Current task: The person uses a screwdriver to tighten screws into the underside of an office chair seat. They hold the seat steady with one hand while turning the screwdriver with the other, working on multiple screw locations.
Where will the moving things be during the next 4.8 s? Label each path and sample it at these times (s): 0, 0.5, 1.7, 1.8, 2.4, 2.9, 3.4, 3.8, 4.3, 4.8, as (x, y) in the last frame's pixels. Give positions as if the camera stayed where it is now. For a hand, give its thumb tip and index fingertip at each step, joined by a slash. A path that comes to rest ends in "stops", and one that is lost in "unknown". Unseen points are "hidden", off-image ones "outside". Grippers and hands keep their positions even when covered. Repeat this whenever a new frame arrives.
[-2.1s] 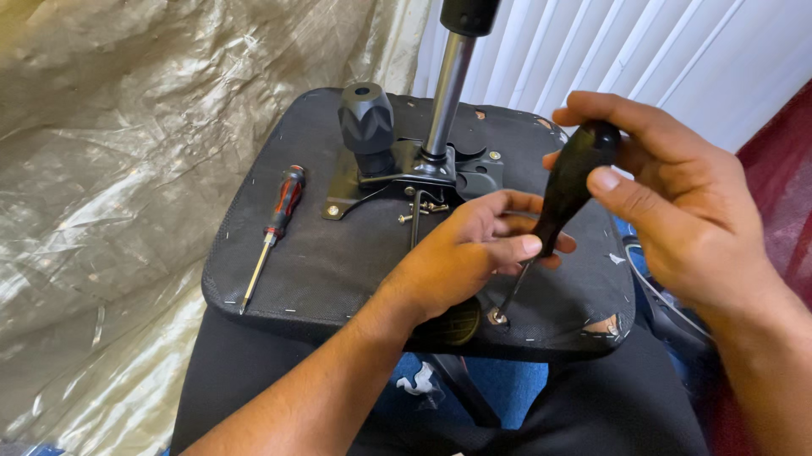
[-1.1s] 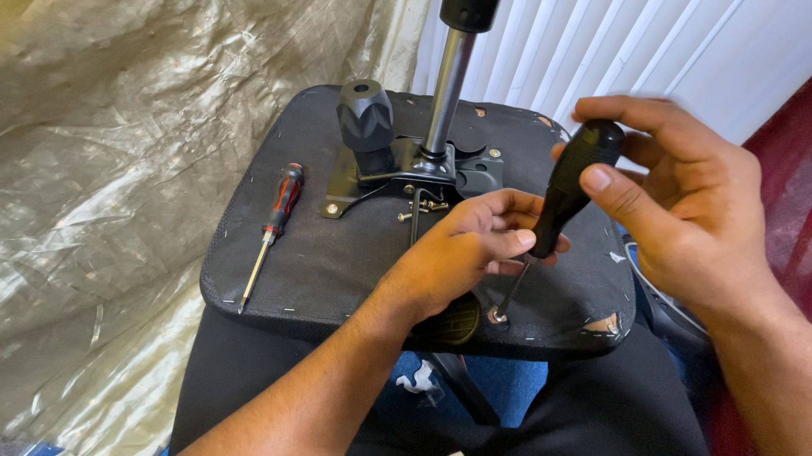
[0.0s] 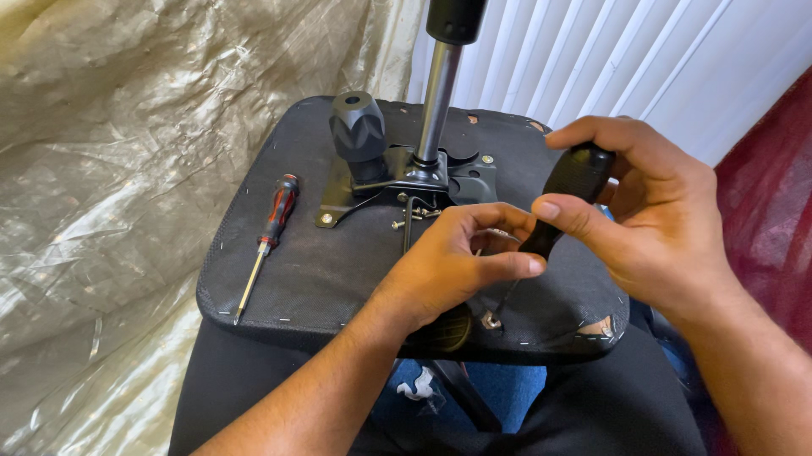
left hand: (532, 269)/(537, 238) (520, 248)/(546, 234) (537, 276)/(549, 243) (536, 272)/(542, 231) (537, 276)/(548, 240) (522, 256)/(542, 231) (538, 278)/(538, 233) (525, 265)/(548, 231) (537, 273)/(544, 233) (535, 279)/(540, 241)
right hand: (542, 204)/(556, 143) (559, 198)/(552, 127) (537, 203)/(553, 148) (547, 193)/(547, 142) (541, 196)/(557, 150) (571, 187)/(549, 133) (538, 192)/(553, 139) (579, 197)/(560, 139) (556, 190)/(555, 141) (537, 202)/(554, 141)

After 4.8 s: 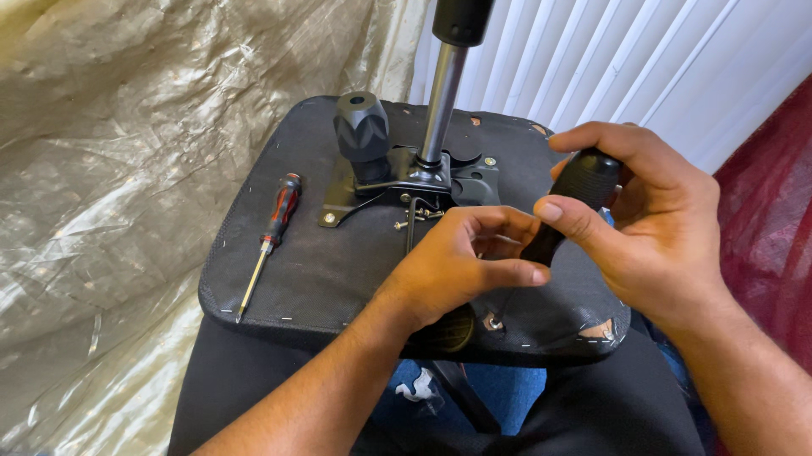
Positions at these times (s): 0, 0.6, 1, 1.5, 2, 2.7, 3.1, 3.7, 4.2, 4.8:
left hand: (538, 280)/(543, 242) (538, 275)/(552, 240) (531, 268)/(546, 225) (530, 270)/(542, 236) (538, 278)/(546, 242) (536, 270)/(546, 240) (538, 282)/(545, 247) (537, 281)/(544, 250) (530, 279)/(544, 245) (527, 257)/(550, 242)
right hand: (541, 203)/(559, 143) (559, 194)/(558, 139) (579, 187)/(562, 134) (579, 188)/(564, 126) (563, 203)/(578, 144) (591, 191)/(570, 137) (552, 206)/(561, 159) (558, 210)/(570, 159) (559, 209)/(570, 137) (587, 201)/(576, 125)

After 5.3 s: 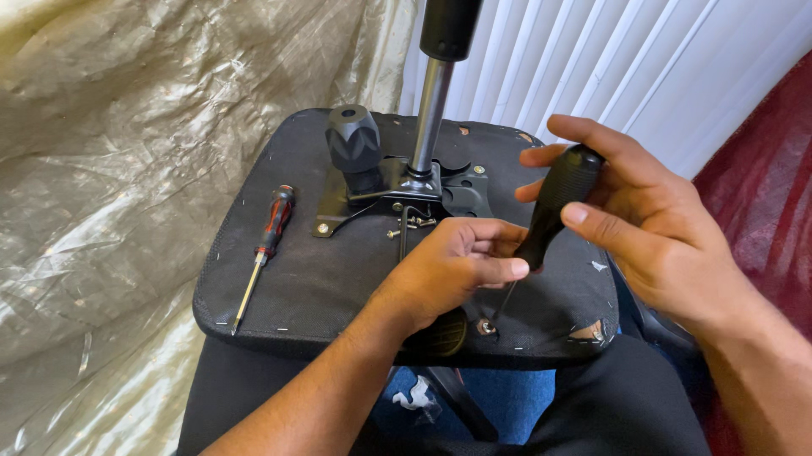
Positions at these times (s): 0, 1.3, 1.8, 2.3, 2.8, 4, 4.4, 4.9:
right hand: (570, 215)/(557, 129) (547, 208)/(557, 154) (565, 214)/(560, 159) (597, 191)/(557, 146) (549, 211)/(564, 157) (559, 209)/(564, 135) (579, 208)/(583, 130) (572, 217)/(566, 148)

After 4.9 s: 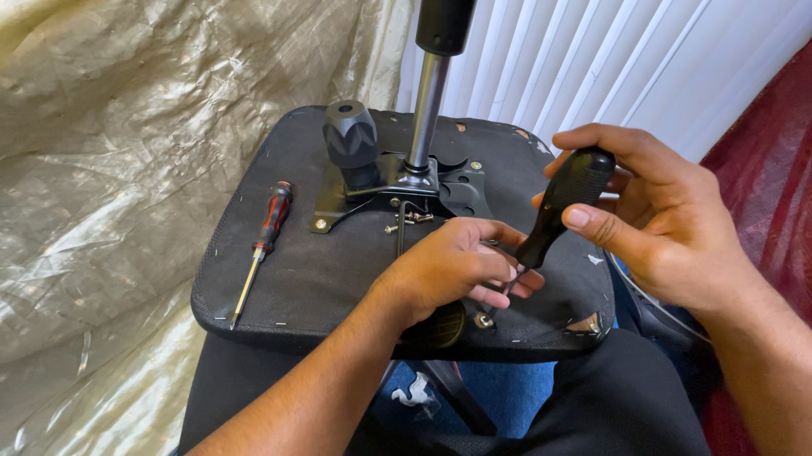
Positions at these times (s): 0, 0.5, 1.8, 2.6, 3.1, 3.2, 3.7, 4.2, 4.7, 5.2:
black-handled screwdriver: (554, 215) (551, 221) (548, 215) (552, 220) (549, 219) (544, 212) (545, 226) (555, 213) (559, 218) (544, 234)
left hand: (511, 269)/(531, 251) (508, 275)/(519, 245) (511, 271)/(527, 251) (509, 272)/(527, 253) (506, 278)/(526, 261) (508, 279)/(530, 262) (506, 316)/(501, 287) (572, 453)/(565, 436) (532, 349)/(497, 279) (494, 310)/(537, 272)
right hand: (567, 212)/(562, 142) (559, 224)/(557, 148) (573, 198)/(564, 131) (543, 197)/(558, 141) (545, 195)/(548, 140) (559, 186)/(547, 131) (532, 212)/(545, 156) (582, 183)/(574, 122) (608, 185)/(578, 129) (540, 220)/(549, 163)

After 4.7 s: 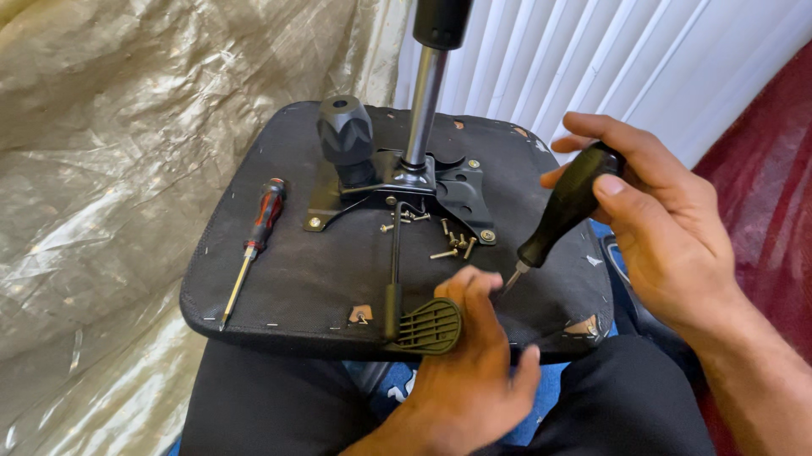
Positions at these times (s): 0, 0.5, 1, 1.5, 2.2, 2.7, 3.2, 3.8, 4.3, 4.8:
black-handled screwdriver: (558, 218) (542, 234) (543, 226) (541, 220) (545, 222) (547, 222) (547, 217) (548, 220) (552, 225) (551, 218)
left hand: (530, 350)/(494, 280) (491, 310)/(535, 272) (496, 315)/(526, 258) (498, 318)/(519, 262) (500, 319)/(521, 273) (499, 323)/(525, 276) (498, 315)/(525, 275) (495, 319)/(521, 275) stops
right hand: (608, 185)/(578, 127) (539, 220)/(548, 161) (557, 206)/(550, 145) (560, 206)/(553, 135) (540, 199)/(552, 138) (550, 206)/(554, 137) (572, 206)/(556, 131) (568, 199)/(558, 144) (536, 207)/(564, 154) (564, 209)/(562, 145)

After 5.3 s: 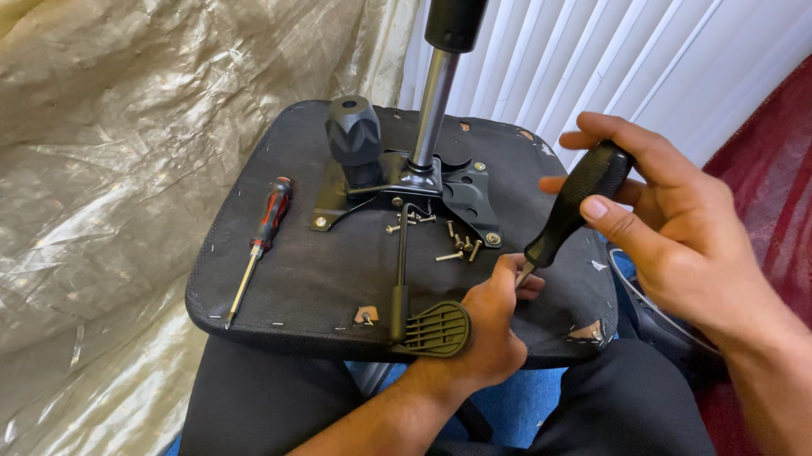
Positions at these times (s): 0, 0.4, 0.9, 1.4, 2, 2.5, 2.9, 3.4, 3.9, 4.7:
left hand: (507, 319)/(530, 268) (510, 322)/(530, 267) (507, 322)/(531, 266) (507, 324)/(529, 271) (506, 323)/(528, 268) (505, 326)/(527, 270) (511, 331)/(533, 264) (510, 332)/(530, 259) (505, 328)/(529, 273) (576, 290)/(548, 207)
right hand: (590, 207)/(585, 126) (553, 201)/(578, 140) (560, 215)/(592, 143) (571, 222)/(582, 142) (579, 224)/(580, 133) (572, 206)/(578, 132) (572, 205)/(586, 141) (583, 211)/(575, 145) (602, 198)/(586, 130) (597, 189)/(577, 132)

